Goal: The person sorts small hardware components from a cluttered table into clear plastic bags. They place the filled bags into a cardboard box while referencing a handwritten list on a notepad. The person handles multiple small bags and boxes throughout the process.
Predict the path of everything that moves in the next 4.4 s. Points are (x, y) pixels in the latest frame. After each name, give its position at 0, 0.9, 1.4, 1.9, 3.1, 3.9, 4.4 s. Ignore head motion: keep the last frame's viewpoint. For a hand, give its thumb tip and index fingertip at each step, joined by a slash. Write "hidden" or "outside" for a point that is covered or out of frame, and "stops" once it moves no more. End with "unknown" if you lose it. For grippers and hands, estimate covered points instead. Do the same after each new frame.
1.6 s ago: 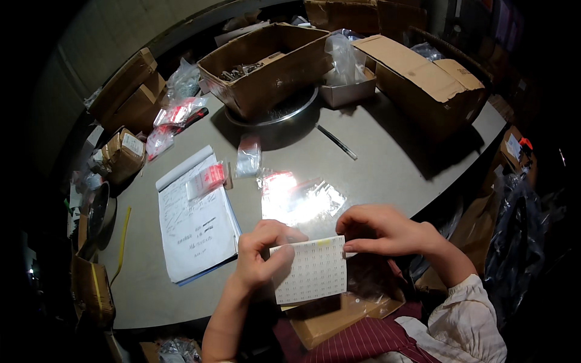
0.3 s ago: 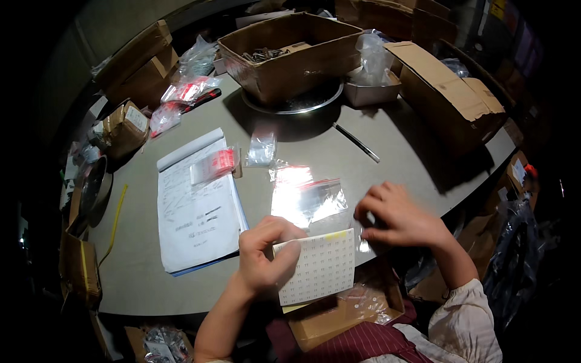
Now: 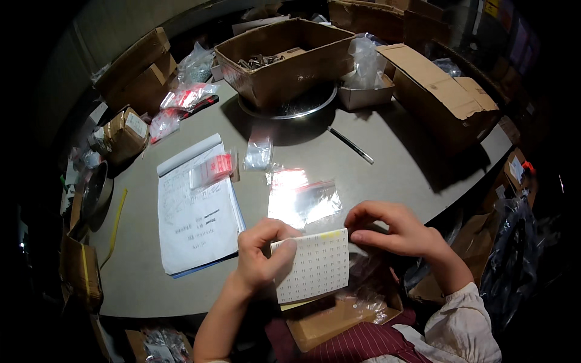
sheet of number stickers with yellow backing: (312, 267) (320, 262) (321, 262) (313, 273) (320, 262) (325, 285) (326, 283)
small clear zip bag: hidden hidden hidden hidden (310, 204) (336, 239) (346, 242)
left hand: (290, 244)/(294, 245) (295, 236)/(294, 240) (295, 238)/(295, 239) (294, 251)/(295, 251) (306, 235)/(299, 235) (312, 261)/(307, 252) (306, 262)/(305, 256)
right hand: (357, 240)/(354, 229) (334, 197)/(336, 189) (347, 198)/(345, 185) (372, 251)/(366, 242) (336, 225)/(335, 217) (348, 228)/(348, 217) (333, 208)/(333, 191)

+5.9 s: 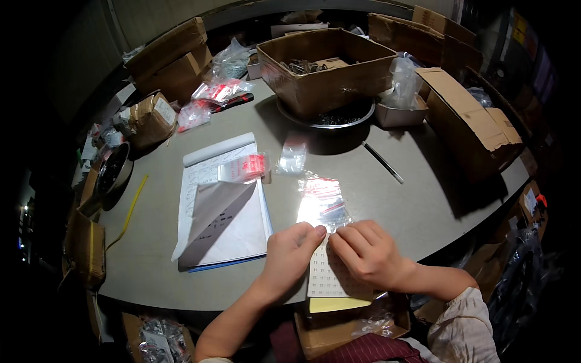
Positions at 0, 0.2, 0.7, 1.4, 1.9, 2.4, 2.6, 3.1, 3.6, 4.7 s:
small clear zip bag: hidden hidden hidden hidden (332, 204) (336, 199) (355, 216) hidden hidden hidden
left hand: (322, 230)/(317, 240) (326, 232)/(321, 240) (326, 241)/(325, 242) (320, 239)/(322, 238) (325, 239)/(325, 238) (322, 235)/(322, 235) (321, 237)/(320, 238) (321, 241)/(326, 240) (323, 237)/(322, 240) (318, 233)/(320, 239)
right hand: (342, 250)/(337, 238) (348, 248)/(346, 232) (344, 216)/(346, 206) (381, 251)/(376, 238) (344, 251)/(343, 242) (347, 200)/(353, 190) (366, 215)/(372, 195) (377, 246)/(372, 235) (334, 244)/(335, 230) (358, 208)/(364, 196)

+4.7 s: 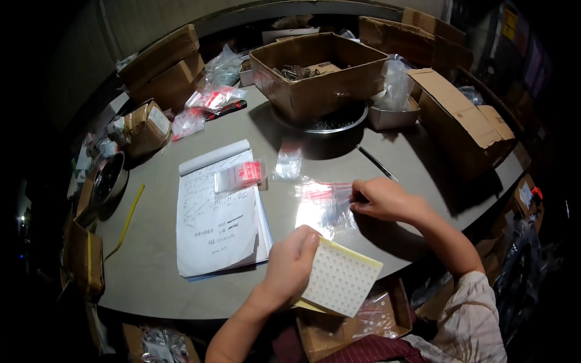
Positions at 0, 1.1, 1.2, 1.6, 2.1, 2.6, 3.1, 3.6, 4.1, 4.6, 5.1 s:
sheet of number stickers with yellow backing: (340, 278) (302, 263) (310, 263) (333, 249) (344, 264) (340, 269) (336, 275) (334, 267) (329, 271) (331, 266) (323, 273)
small clear zip bag: (341, 205) (358, 270) (363, 287) hidden hidden hidden hidden hidden hidden hidden hidden
small clear zip bag: hidden hidden hidden hidden (348, 201) (348, 201) (348, 201) (340, 204) (373, 267) hidden hidden
small clear zip bag: hidden hidden hidden hidden hidden hidden hidden hidden (351, 202) (346, 201) (370, 284)
left hand: (315, 238)/(317, 244) (257, 214)/(271, 222) (268, 216)/(279, 224) (307, 230)/(303, 220) (325, 247)/(321, 243) (327, 250)/(324, 246) (322, 245)/(317, 243) (321, 240)/(316, 239) (319, 243)/(316, 243) (315, 241)/(313, 240) (312, 246)/(309, 246)
right hand: (353, 211)/(359, 199) (374, 281)/(380, 257) (376, 279)/(378, 260) (352, 241)/(342, 213) (363, 235)/(358, 216) (358, 245)/(359, 236) (355, 242)/(351, 233) (354, 203)/(354, 196) (370, 248)/(374, 235) (357, 195)/(363, 183) (384, 286)/(379, 273)

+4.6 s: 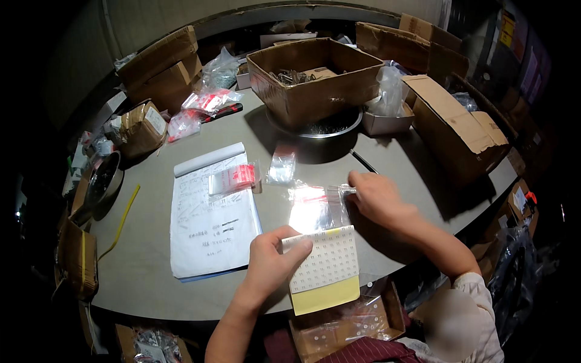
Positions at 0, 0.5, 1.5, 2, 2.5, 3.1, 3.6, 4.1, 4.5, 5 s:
sheet of number stickers with yellow backing: (324, 269) (317, 276) (332, 282) (332, 292) (331, 289) (319, 304) (333, 291) (337, 287) (338, 286) (336, 315)
small clear zip bag: (340, 205) (363, 288) hidden hidden hidden hidden hidden hidden hidden hidden
small clear zip bag: hidden (344, 207) (345, 200) (360, 248) hidden hidden hidden hidden hidden hidden
small clear zip bag: hidden hidden hidden hidden hidden (336, 215) (336, 215) (336, 215) (329, 218) (356, 277)
left hand: (309, 244)/(307, 243) (305, 249)/(303, 249) (321, 253)/(317, 252) (327, 264)/(319, 264) (326, 265)/(318, 265) (318, 278)/(316, 279) (321, 260)/(322, 261) (313, 248)/(321, 264) (319, 253)/(321, 269) (333, 278)/(326, 295)
right hand: (351, 199)/(357, 187) (377, 289)/(372, 276) (349, 205)/(349, 199) (362, 240)/(375, 227) (341, 211)/(340, 200) (374, 298)/(363, 283) (331, 261)/(326, 249) (341, 263)/(337, 251) (337, 215)/(344, 206) (336, 223)/(333, 215)

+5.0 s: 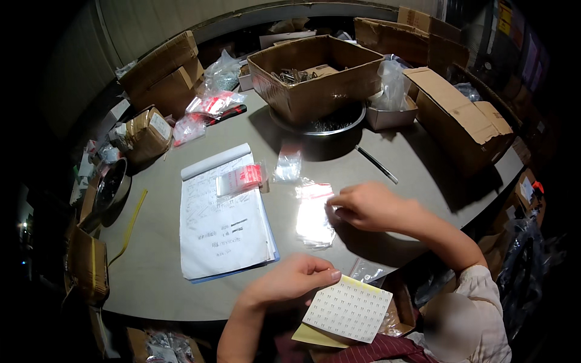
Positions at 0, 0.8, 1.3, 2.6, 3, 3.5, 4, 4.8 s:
sheet of number stickers with yellow backing: (346, 310) (347, 311) (355, 305) (363, 292) (370, 282) (367, 303) (368, 312) (359, 277)
small clear zip bag: hidden hidden (351, 218) (351, 218) (341, 216) (361, 263) (361, 263) hidden
left hand: (342, 274)/(336, 291) (342, 283)/(336, 292) (340, 284)/(331, 292) (333, 252)/(336, 269) (336, 254)/(339, 269) (345, 269)/(341, 287) (344, 277)/(339, 296) (326, 254)/(329, 258)
right hand: (344, 219)/(341, 211) (366, 217)/(370, 205) (376, 277)/(369, 264) (355, 267)/(347, 257) (352, 215)/(352, 208) (354, 228)/(355, 217) (351, 211)/(357, 194) (377, 261)/(374, 250)

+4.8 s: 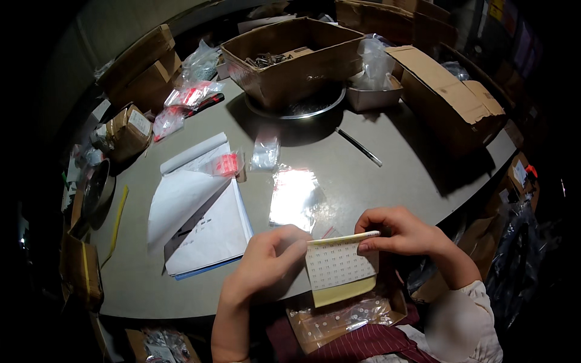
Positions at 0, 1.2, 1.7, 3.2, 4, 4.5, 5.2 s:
sheet of number stickers with yellow backing: (342, 267) (311, 272) (309, 271) (311, 287) (324, 269) (329, 270) (325, 274)
small clear zip bag: hidden hidden hidden (331, 198) (330, 213) stops
left hand: (306, 244)/(309, 248) (302, 240)/(299, 240) (302, 236)/(298, 234) (312, 258)/(307, 252) (314, 253)/(315, 237) (316, 249)/(308, 238) (313, 244)/(310, 245)
right hand: (360, 250)/(357, 238) (350, 240)/(347, 232) (349, 250)/(345, 246) (339, 204)/(341, 187) (355, 264)/(345, 238) (351, 243)/(345, 229) (351, 241)/(348, 230)

